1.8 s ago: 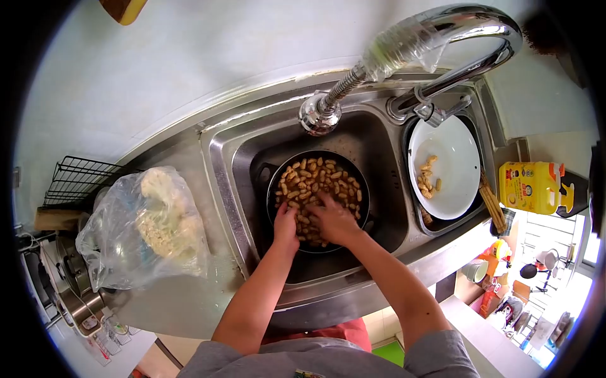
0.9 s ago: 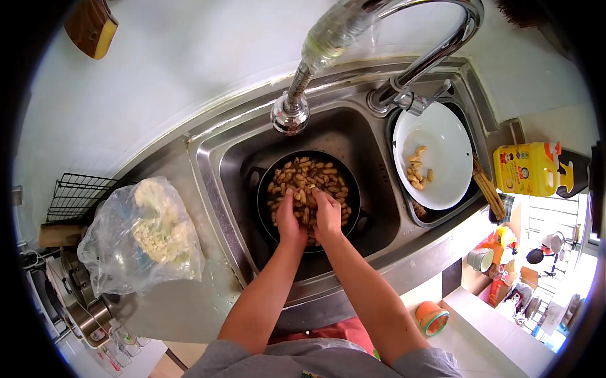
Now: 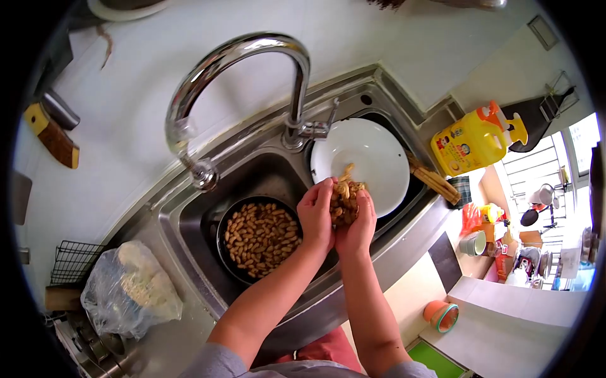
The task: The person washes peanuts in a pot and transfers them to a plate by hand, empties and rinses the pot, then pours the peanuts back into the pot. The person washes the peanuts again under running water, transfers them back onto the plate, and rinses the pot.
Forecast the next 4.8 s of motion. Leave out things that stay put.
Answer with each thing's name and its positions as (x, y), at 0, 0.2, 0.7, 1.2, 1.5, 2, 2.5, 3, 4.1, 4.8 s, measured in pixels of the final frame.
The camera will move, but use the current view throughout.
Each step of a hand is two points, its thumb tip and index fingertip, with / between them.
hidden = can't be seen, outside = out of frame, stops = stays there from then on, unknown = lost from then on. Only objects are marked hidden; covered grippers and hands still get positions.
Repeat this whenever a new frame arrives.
peanuts in their shells: (344, 202) (359, 185) (355, 180) (256, 234) (259, 239) (258, 233) (257, 239) (254, 240) (308, 224) (360, 176)
left hand: (326, 181)/(335, 182) (344, 166)/(350, 165) (326, 171)/(341, 164) (252, 235)/(252, 228) (246, 234)/(236, 219) (259, 256)/(252, 239) (249, 245)/(241, 234) (232, 225)/(244, 221) (264, 211)/(302, 214) (326, 160)/(349, 152)
right hand: (362, 193)/(355, 186) (377, 175)/(370, 169) (395, 175)/(383, 170) (279, 222)/(278, 215) (251, 226)/(248, 210) (263, 253)/(255, 231) (270, 233)/(262, 222) (259, 221)/(258, 220) (332, 210)/(315, 203) (396, 181)/(381, 166)

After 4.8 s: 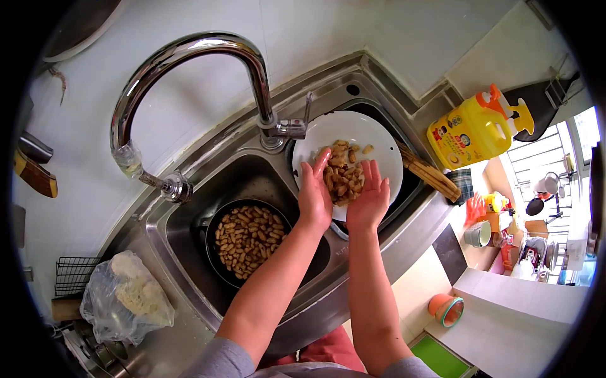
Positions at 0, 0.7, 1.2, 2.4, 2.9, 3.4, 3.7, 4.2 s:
peanuts in their shells: (344, 177) (243, 246) (248, 248) (251, 238) (254, 239) (249, 239) (251, 244) (241, 242)
left hand: (303, 162)/(330, 150) (222, 247)/(218, 239) (234, 250)/(228, 240) (244, 252)/(230, 246) (248, 258)/(240, 252) (241, 250)/(234, 233) (234, 251)/(226, 242) (214, 243)/(226, 233)
right hand: (385, 180)/(369, 163) (245, 226)/(243, 214) (251, 255)/(240, 237) (268, 256)/(265, 231) (269, 265)/(270, 239) (256, 247)/(244, 222) (267, 247)/(252, 222) (237, 232)/(244, 228)

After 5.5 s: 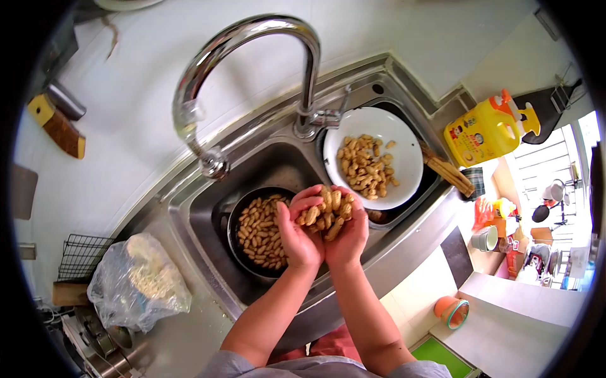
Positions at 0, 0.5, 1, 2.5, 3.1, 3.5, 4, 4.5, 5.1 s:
peanuts in their shells: (327, 212) (377, 165) (267, 222) (273, 232) (267, 240) (266, 241) (286, 227) (368, 167) (367, 163)
left hand: (275, 205)/(317, 205) (335, 146)/(359, 138) (290, 185)/(302, 175) (257, 236)/(246, 228) (244, 234)/(255, 226) (241, 233)/(251, 225) (259, 216)/(273, 210) (351, 145)/(364, 143) (333, 151)/(346, 143)
right hand: (358, 205)/(341, 190) (406, 162)/(396, 150) (401, 172)/(386, 162) (283, 218)/(284, 201) (266, 223)/(261, 224) (270, 224)/(261, 223) (295, 211)/(285, 208) (399, 158)/(381, 148) (420, 161)/(399, 152)

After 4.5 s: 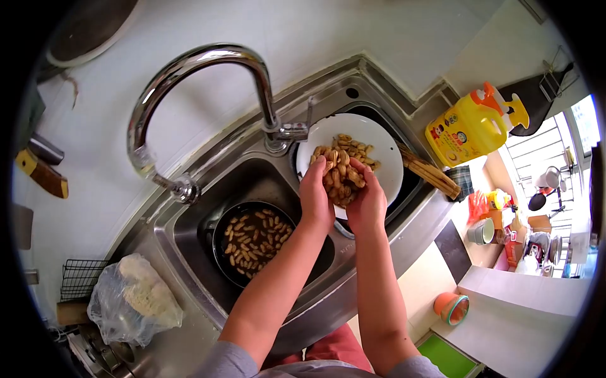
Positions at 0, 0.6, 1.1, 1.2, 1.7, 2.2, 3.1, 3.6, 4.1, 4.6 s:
peanuts in their shells: (342, 178) (343, 172) (343, 172) (256, 244) (259, 252) (270, 265) (258, 254) (254, 245) (348, 179) (346, 175)
left hand: (318, 159)/(332, 155) (300, 167)/(315, 156) (237, 241)/(233, 233) (234, 243)/(228, 233) (239, 235)/(236, 219) (256, 251)/(258, 251) (239, 239)/(244, 236) (229, 236)/(241, 232) (311, 157)/(347, 152) unknown
right hand: (370, 168)/(351, 159) (394, 169)/(372, 160) (265, 228)/(264, 221) (259, 227)/(256, 219) (244, 233)/(241, 217) (263, 252)/(270, 249) (251, 236)/(250, 236) (256, 232)/(250, 230) (377, 170)/(360, 158) (413, 168)/(386, 150)

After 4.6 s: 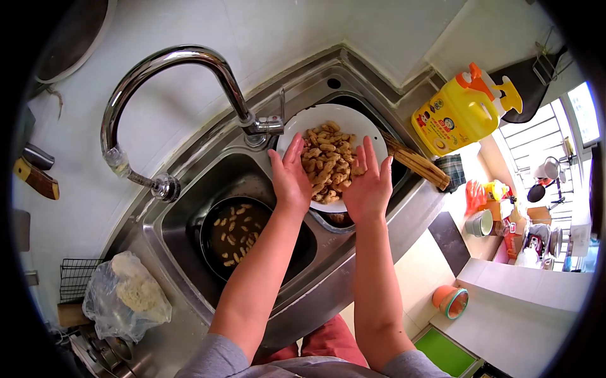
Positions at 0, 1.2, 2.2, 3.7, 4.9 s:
peanuts in their shells: (329, 167) (240, 236) (264, 261) (262, 255) (327, 162)
right hand: (392, 157)/(364, 139) (243, 228)/(240, 219) (245, 252)/(252, 249) (244, 240)/(242, 242) (350, 143)/(334, 135)

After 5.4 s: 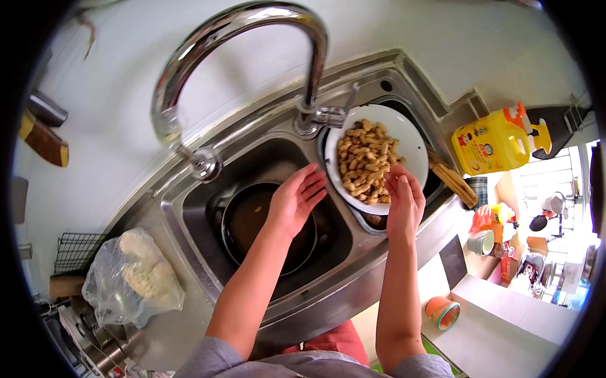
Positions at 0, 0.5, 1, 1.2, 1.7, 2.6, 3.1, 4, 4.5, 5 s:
left hand: (304, 171)/(316, 167) (241, 246)/(242, 240) (242, 256)/(243, 249) (244, 254)/(244, 248) (249, 256)/(248, 248) (248, 264)/(248, 255) (246, 271)/(245, 261) (242, 262)/(242, 262) (237, 261)/(238, 262) (252, 262)/(253, 264)
right hand: (404, 177)/(396, 168) (280, 216)/(281, 196) (251, 233)/(247, 227) (267, 227)/(264, 222) (349, 192)/(345, 182) (354, 198)/(350, 182) (348, 190)/(344, 177) (306, 210)/(306, 196) (304, 213)/(305, 201) (299, 219)/(296, 201)

